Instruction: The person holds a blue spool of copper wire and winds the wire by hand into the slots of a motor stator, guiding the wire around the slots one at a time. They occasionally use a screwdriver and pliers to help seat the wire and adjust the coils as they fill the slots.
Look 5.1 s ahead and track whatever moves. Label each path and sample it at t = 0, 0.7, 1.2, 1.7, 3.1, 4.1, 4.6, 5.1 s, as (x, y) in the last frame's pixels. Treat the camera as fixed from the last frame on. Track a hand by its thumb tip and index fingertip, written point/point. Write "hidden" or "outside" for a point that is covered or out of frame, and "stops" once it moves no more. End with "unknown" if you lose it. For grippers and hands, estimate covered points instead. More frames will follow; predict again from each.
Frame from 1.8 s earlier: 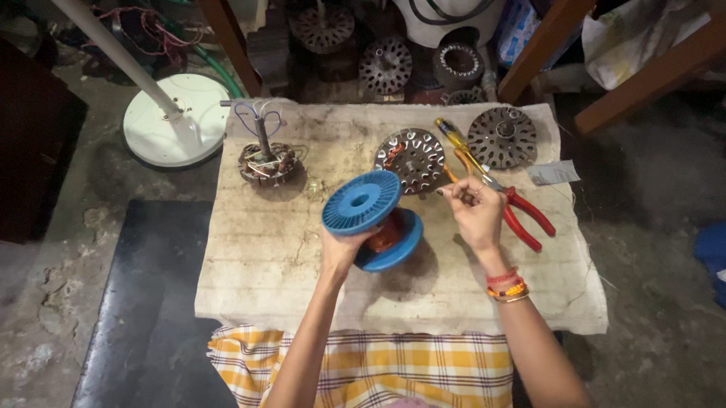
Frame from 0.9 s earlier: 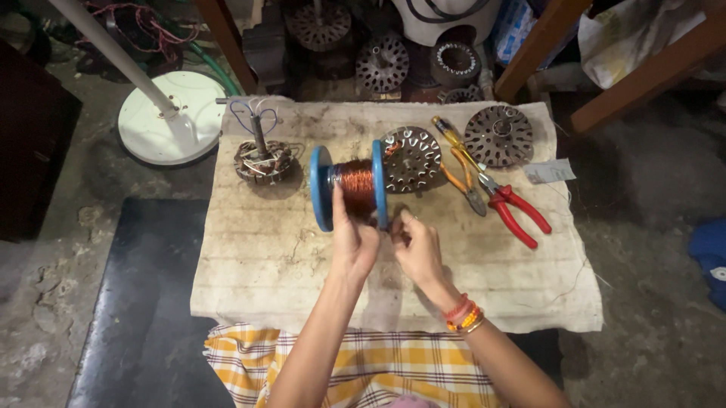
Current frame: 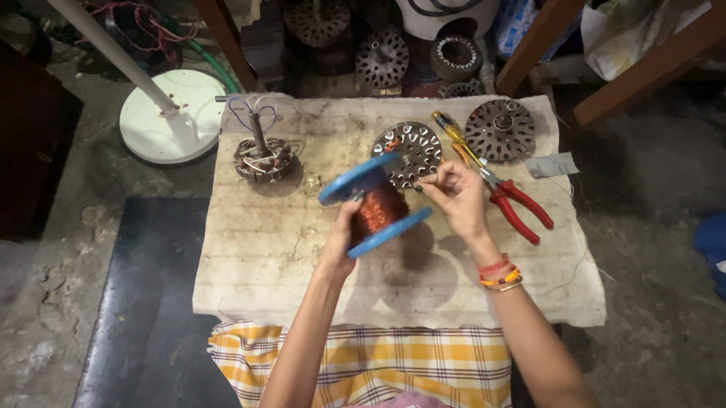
blue spool of copper wire: (373, 206) (357, 188) (351, 187) (355, 183) (350, 178) (374, 203) (369, 191) (357, 173)
left hand: (357, 197)/(373, 192) (332, 195)/(362, 179) (322, 194)/(359, 181) (347, 199)/(356, 181) (333, 183)/(361, 169) (381, 212)/(366, 190) (338, 192)/(369, 183) (339, 181)/(362, 170)
right hand: (425, 183)/(436, 182) (407, 217)/(405, 201) (396, 232)/(400, 210) (389, 240)/(401, 208) (396, 214)/(407, 195) (412, 185)/(428, 173) (405, 185)/(403, 169) (393, 210)/(400, 198)

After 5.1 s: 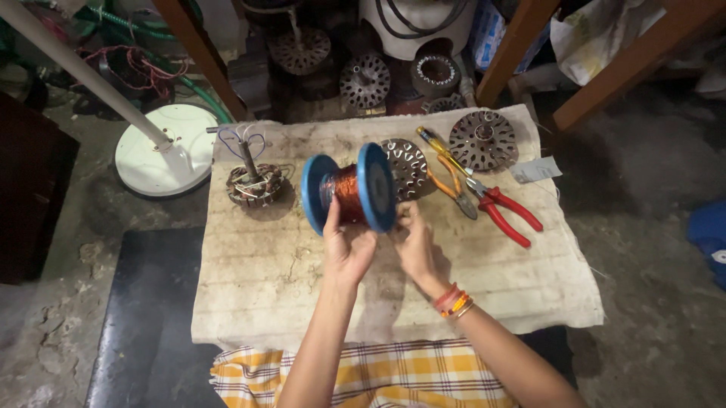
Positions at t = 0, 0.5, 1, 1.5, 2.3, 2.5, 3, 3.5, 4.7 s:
blue spool of copper wire: (349, 192) (330, 195) (370, 224) (346, 209) (345, 205) (342, 207) (360, 222) (356, 233) (352, 215)
left hand: (332, 200)/(355, 188) (341, 212)/(326, 198) (368, 235)/(358, 215) (316, 220)/(351, 207) (361, 223)/(340, 208) (357, 223)/(334, 209) (370, 236)/(350, 218) (331, 236)/(347, 221) (354, 233)/(338, 216)
right hand: (389, 225)/(395, 212) (392, 239)/(400, 231) (408, 202)/(424, 191) (395, 218)/(407, 203) (380, 253)/(386, 226) (379, 254)/(405, 212) (406, 224)/(425, 186) (396, 220)/(405, 184) (396, 234)/(419, 189)

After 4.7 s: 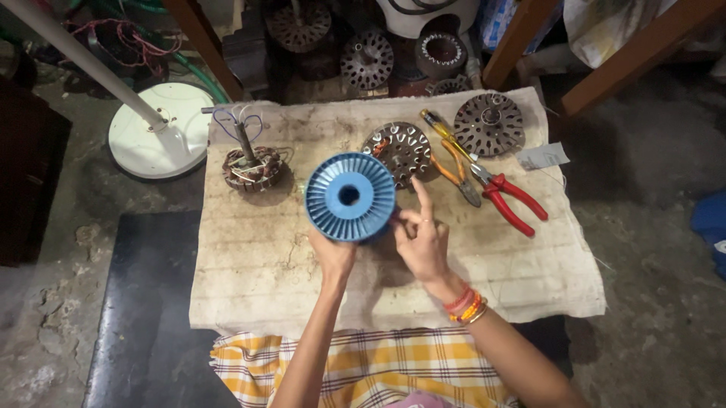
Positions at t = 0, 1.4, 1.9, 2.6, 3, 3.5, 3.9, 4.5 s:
blue spool of copper wire: (352, 199) (343, 197) (338, 193) (356, 207) (365, 213) (369, 216) (368, 218) (356, 194)
left hand: (353, 218)/(337, 201) (313, 209)/(344, 195) (346, 209)/(328, 193) (367, 223)/(344, 204) (370, 231)/(350, 212) (379, 230)/(361, 212) (376, 245)/(361, 212) (359, 212)/(365, 204)
right hand: (396, 219)/(420, 174) (389, 222)/(384, 226) (383, 241)/(378, 233) (407, 199)/(405, 193) (416, 196)/(410, 196) (415, 211)/(408, 198) (440, 201)/(434, 194) (400, 241)/(391, 237)

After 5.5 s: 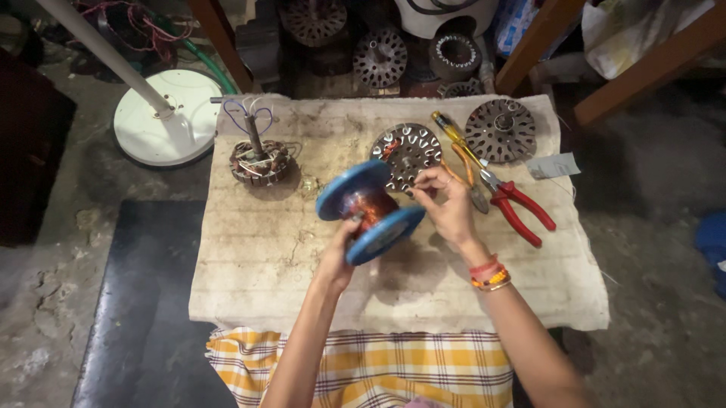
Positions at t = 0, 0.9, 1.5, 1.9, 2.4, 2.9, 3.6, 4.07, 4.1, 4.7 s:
blue spool of copper wire: (370, 212) (334, 155) (324, 179) stops
left hand: (356, 215)/(365, 212) (311, 178)/(348, 158) (345, 199)/(321, 181) (378, 237)/(350, 226) (395, 189)/(386, 186) (393, 171)/(388, 159) (383, 158)/(386, 149) stops
right hand: (411, 189)/(415, 180) (428, 127)/(443, 93) (424, 98)/(434, 64) (412, 108)/(410, 83) (426, 116)/(423, 68) (432, 127)/(433, 88) (427, 109)/(424, 71) (448, 119)/(443, 80) (453, 125)/(446, 84) (481, 155)/(482, 133)

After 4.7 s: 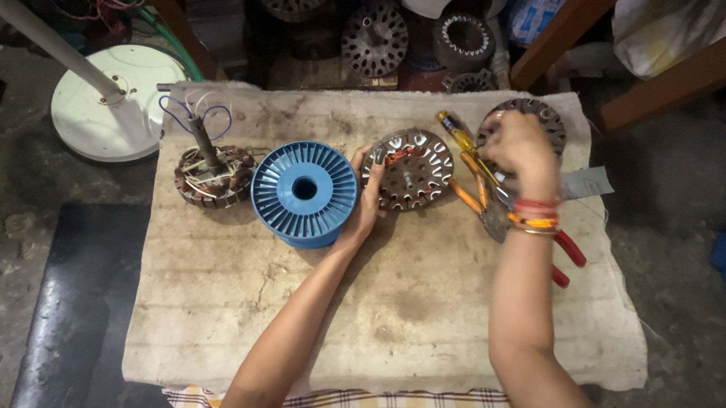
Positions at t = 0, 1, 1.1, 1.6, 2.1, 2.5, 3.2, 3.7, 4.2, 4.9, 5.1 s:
yellow-handled screwdriver: (464, 141) (556, 63) (537, 72) (500, 124) (506, 166) (487, 206) (473, 217) (468, 220) stops
left hand: (381, 162)/(380, 149) (398, 170)/(388, 150) (393, 164)/(387, 157) (394, 156)/(379, 159) stops
right hand: (485, 155)/(486, 130) (554, 64)/(564, 46) (526, 69)/(540, 53) (506, 116)/(503, 104) (467, 157)/(491, 152) (452, 181)/(474, 177) (439, 191)/(458, 185) (435, 194)/(455, 189) stops

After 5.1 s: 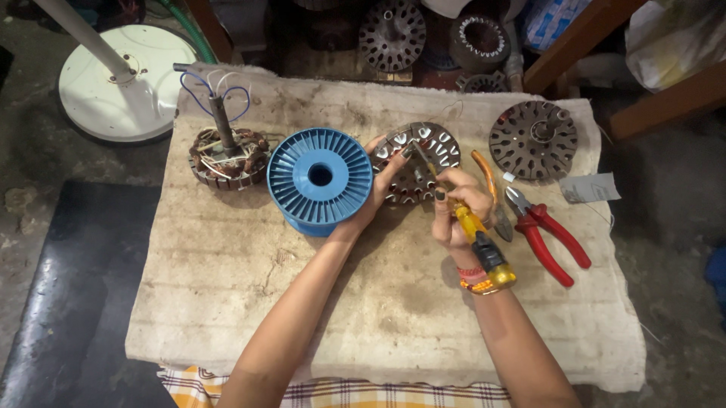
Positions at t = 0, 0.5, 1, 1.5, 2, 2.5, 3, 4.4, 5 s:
yellow-handled screwdriver: (468, 222) (466, 216) (439, 234) (460, 232) (453, 232) (458, 230) (450, 231) (432, 233) (443, 237)
right hand: (438, 192)/(459, 190) (435, 186)/(452, 183) (417, 172)/(419, 160) (420, 169)/(424, 158) (421, 169)/(422, 160) (423, 165)/(423, 155) (420, 168)/(421, 160) (413, 167)/(415, 163) (418, 172)/(419, 164)

